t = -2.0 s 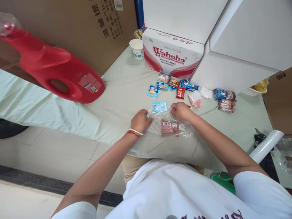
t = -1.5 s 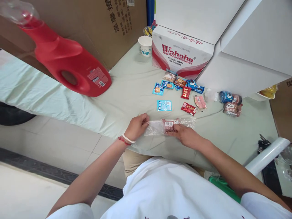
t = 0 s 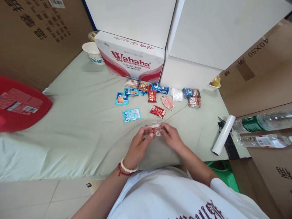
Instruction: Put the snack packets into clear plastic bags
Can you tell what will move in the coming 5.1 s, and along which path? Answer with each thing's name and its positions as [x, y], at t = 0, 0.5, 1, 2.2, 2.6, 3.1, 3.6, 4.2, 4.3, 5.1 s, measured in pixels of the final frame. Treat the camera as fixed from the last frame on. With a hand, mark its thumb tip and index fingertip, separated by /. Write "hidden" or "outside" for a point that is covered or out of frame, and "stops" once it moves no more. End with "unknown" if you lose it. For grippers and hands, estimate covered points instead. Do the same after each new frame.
plastic-wrapped red-brown snack packets: [154, 129] [185, 102] stops
clear plastic bag: [177, 94] [177, 94] [174, 93] [148, 129] [146, 130] [143, 131] [135, 145] [149, 139] [147, 134] [160, 140]
left hand: [152, 134]/[153, 130] [123, 152]/[122, 151] [122, 157]/[124, 155] [148, 133]/[148, 135] [142, 136]/[141, 139] [132, 133]/[129, 136] [133, 134]/[132, 134] [148, 135]/[144, 139] [139, 131]/[137, 136] [150, 129]/[147, 130]
right hand: [161, 129]/[158, 125] [185, 99]/[185, 100] [181, 95]/[179, 95] [154, 130]/[154, 129] [163, 124]/[159, 122] [161, 128]/[161, 128] [149, 134]/[147, 128] [157, 130]/[157, 128] [163, 130]/[162, 129] [151, 133]/[145, 132]

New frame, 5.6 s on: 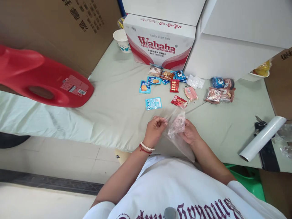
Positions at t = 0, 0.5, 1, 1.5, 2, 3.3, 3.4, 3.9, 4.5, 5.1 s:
clear plastic bag: [178, 129] [171, 121] [167, 125] [170, 120] [169, 122] [170, 128] [169, 129] [165, 125] [167, 127] [178, 130]
left hand: [169, 122]/[167, 122] [160, 116]/[160, 120] [154, 109]/[156, 118] [163, 113]/[169, 120] [155, 110]/[154, 116] [150, 119]/[149, 124] [149, 120]/[146, 124] [148, 121]/[145, 122] [133, 121]/[132, 121] [157, 129]/[157, 116]
right hand: [175, 126]/[175, 123] [178, 120]/[179, 118] [187, 114]/[186, 116] [181, 112]/[178, 113] [191, 107]/[190, 111] [193, 111]/[194, 116] [191, 112]/[194, 117] [184, 118]/[187, 117] [188, 122]/[190, 126] [200, 107]/[201, 109]

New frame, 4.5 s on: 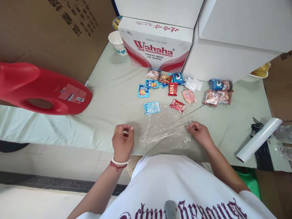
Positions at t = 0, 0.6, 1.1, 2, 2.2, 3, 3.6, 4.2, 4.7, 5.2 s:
clear plastic bag: [166, 130] [177, 133] [177, 133] [177, 133] [177, 133] [169, 135] [169, 132] [172, 123] [165, 122] [173, 123]
dark blue snack packet: [177, 78] [177, 78] [179, 74] [168, 124] [166, 128] [171, 127] [168, 128] stops
left hand: [133, 128]/[132, 128] [156, 134]/[156, 121] [156, 134]/[156, 121] [157, 134]/[156, 121] [155, 134]/[152, 121] [147, 135]/[148, 138] [147, 152]/[151, 151] [150, 119]/[147, 113] [151, 121]/[150, 120] [161, 122]/[159, 115]
right hand: [187, 127]/[189, 130] [198, 112]/[200, 113] [179, 79]/[180, 76] [171, 129]/[168, 121] [169, 133]/[165, 124] [173, 132]/[169, 122] [189, 152]/[188, 154] [174, 113]/[173, 108] [166, 120]/[166, 120] [167, 114]/[168, 116]

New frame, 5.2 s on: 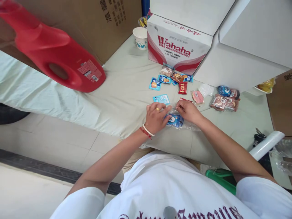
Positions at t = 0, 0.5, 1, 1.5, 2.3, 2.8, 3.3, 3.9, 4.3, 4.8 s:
clear plastic bag: [178, 120] [181, 121] [178, 118] [176, 114] [177, 121] [180, 120] [179, 116] [229, 91] stops
dark blue snack packet: [175, 120] [177, 120] [176, 118] [175, 114] [173, 122] [179, 120] [180, 118] [232, 90] [230, 92] [230, 92]
clear plastic bag: [206, 90] [206, 90] [206, 90] [206, 90] [206, 90] [206, 90] [206, 90] [206, 90] [206, 90] [198, 91]
left hand: [169, 114]/[168, 107] [173, 111]/[174, 109] [173, 107]/[166, 100] [171, 109]/[168, 105] [171, 115]/[175, 116] [173, 118]/[170, 110] [180, 118]/[179, 118] [150, 131]/[148, 129] [144, 135]/[145, 135] [151, 139]/[151, 139]
right hand: [177, 108]/[177, 110] [178, 104]/[178, 106] [179, 104]/[178, 105] [177, 104]/[176, 105] [174, 124]/[167, 124] [191, 120]/[189, 117] [176, 125]/[175, 114] [239, 89]/[241, 91] [222, 86]/[220, 85] [201, 95]/[200, 96]

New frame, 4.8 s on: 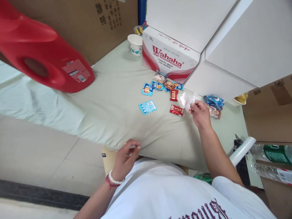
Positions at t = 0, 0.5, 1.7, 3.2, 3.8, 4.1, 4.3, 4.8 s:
clear plastic bag: [188, 100] [172, 129] [156, 125] [167, 133] [162, 141] [164, 135] [163, 135] [166, 139]
left hand: [141, 146]/[141, 146] [161, 127]/[158, 128] [130, 117]/[128, 117] [155, 140]/[152, 143] [148, 137]/[152, 139] [152, 131]/[151, 137] [143, 123]/[144, 132] [162, 129]/[160, 128]
right hand: [191, 104]/[190, 104] [184, 128]/[182, 128] [182, 129]/[182, 129] [184, 128]/[183, 132] [169, 134]/[169, 127] [175, 122]/[175, 124] [182, 122]/[182, 125] [180, 123]/[179, 125]

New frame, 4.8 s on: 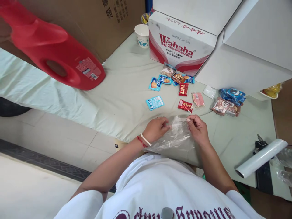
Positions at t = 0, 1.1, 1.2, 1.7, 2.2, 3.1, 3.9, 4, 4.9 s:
clear plastic bag: [173, 135] [177, 127] [178, 129] [181, 130] [175, 133] stops
red snack packet: [185, 106] [185, 106] [185, 106] [185, 106] [183, 105] [189, 99] [191, 97] [188, 93] [173, 124]
red snack packet: [183, 89] [183, 89] [183, 89] [183, 89] [183, 89] [183, 89] [183, 89] [183, 89] [172, 123]
left hand: [169, 125]/[167, 124] [164, 127]/[167, 114] [163, 129]/[166, 113] [160, 120]/[164, 119] [162, 126]/[165, 116] [164, 132]/[165, 118] [163, 132]/[165, 118] [163, 132]/[165, 117] [161, 125]/[162, 112]
right hand: [188, 119]/[187, 121] [201, 117]/[199, 119] [204, 119]/[203, 120] [151, 151]/[146, 144] [182, 111]/[183, 102] [189, 100]/[191, 100] [192, 90]/[192, 88] [187, 87]/[189, 82] [174, 129]/[170, 118]

